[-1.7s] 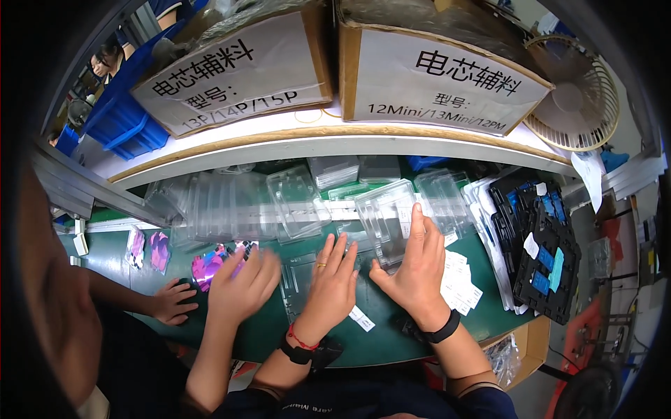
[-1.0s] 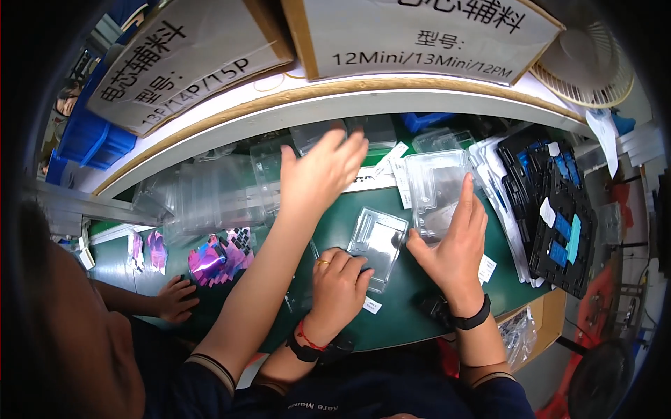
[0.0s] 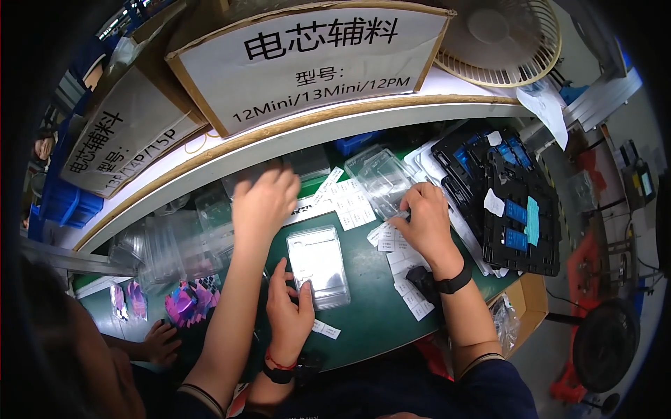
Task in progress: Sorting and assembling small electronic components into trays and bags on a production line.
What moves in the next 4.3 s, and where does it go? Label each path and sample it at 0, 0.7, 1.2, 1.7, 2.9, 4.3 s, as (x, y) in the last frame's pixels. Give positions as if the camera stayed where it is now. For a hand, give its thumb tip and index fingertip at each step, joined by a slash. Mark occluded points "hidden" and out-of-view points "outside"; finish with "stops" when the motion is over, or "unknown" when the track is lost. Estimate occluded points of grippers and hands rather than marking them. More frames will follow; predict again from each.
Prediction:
stack of clear plastic trays: (381, 180) (371, 177) (383, 174) (349, 273) (388, 260) (380, 262)
clear plastic tray: hidden hidden hidden (324, 235) (321, 248) (325, 249)
left hand: (306, 286)/(282, 261) (304, 285)/(282, 259) (310, 286)/(286, 260) (330, 280)/(332, 278) (316, 282)/(315, 285) (327, 283)/(312, 282)
right hand: (396, 221)/(407, 208) (369, 208)/(387, 149) (382, 211)/(406, 151) (362, 304)/(384, 223) (382, 296)/(407, 207) (380, 291)/(402, 200)

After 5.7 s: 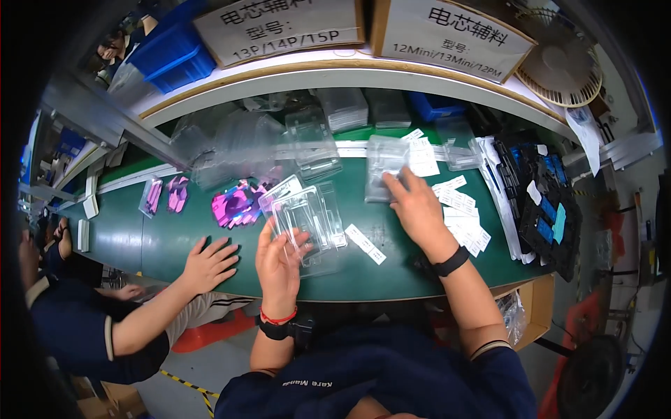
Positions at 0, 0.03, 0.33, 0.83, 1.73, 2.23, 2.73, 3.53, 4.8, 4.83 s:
clear plastic tray: (290, 209) (286, 215) (248, 255) (224, 280) (304, 240) (316, 258) (316, 262) (316, 262) (296, 250) (293, 249)
clear plastic tray: (308, 228) (303, 233) (262, 263) (237, 290) (327, 261) (384, 260) stops
white label strip: (365, 243) (365, 243) (346, 248) (271, 260) (106, 228) stops
blue battery cell: (548, 209) (548, 209) (548, 209) (548, 209) (548, 209) (548, 209) (537, 205) (383, 234) (299, 257) (295, 256)
left hand: (277, 234)/(273, 212) (275, 240)/(270, 218) (243, 269)/(238, 250) (224, 294)/(217, 277) (312, 258)/(296, 242) (302, 271)/(278, 242) (349, 293)/(342, 266) (334, 292)/(308, 273) (288, 263)/(278, 243) (287, 262)/(277, 244)
right hand: (394, 209)/(388, 179) (397, 202)/(392, 173) (365, 293)/(363, 263) (299, 299)/(284, 270) (362, 242)/(371, 217) (406, 256)/(427, 233) (530, 209)/(536, 191) (390, 229)/(397, 222) (310, 244)/(316, 220) (316, 243)/(323, 218)

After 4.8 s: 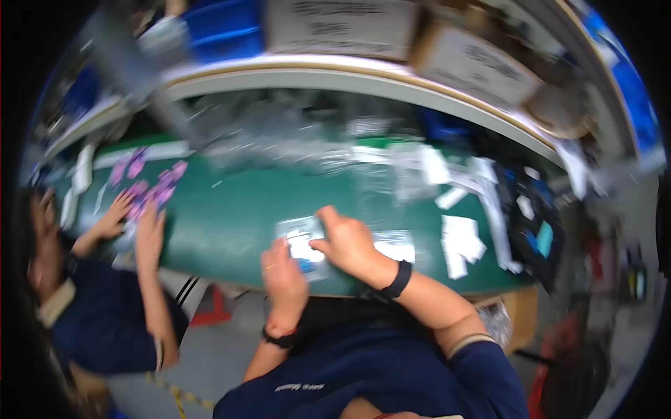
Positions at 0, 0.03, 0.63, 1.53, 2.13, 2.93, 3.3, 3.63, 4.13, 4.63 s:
clear plastic tray: (393, 249) (393, 249) (393, 249) (393, 249) (393, 249) (382, 249) (375, 257) (376, 256) (365, 257) (370, 259)
blue battery cell: hidden hidden (521, 237) (524, 232) (537, 238) (389, 252) (412, 246) (399, 251) (365, 267) (369, 262)
left hand: (289, 261)/(281, 241) (289, 261)/(280, 241) (372, 295)/(372, 277) unknown
right hand: (316, 242)/(324, 219) (322, 241)/(332, 217) (521, 249)/(529, 231) (522, 244)/(531, 231) (537, 242)/(543, 238) (387, 258)/(395, 246) (410, 253)/(415, 249) (399, 254)/(404, 250) (365, 264)/(377, 254) (443, 294)/(454, 290)

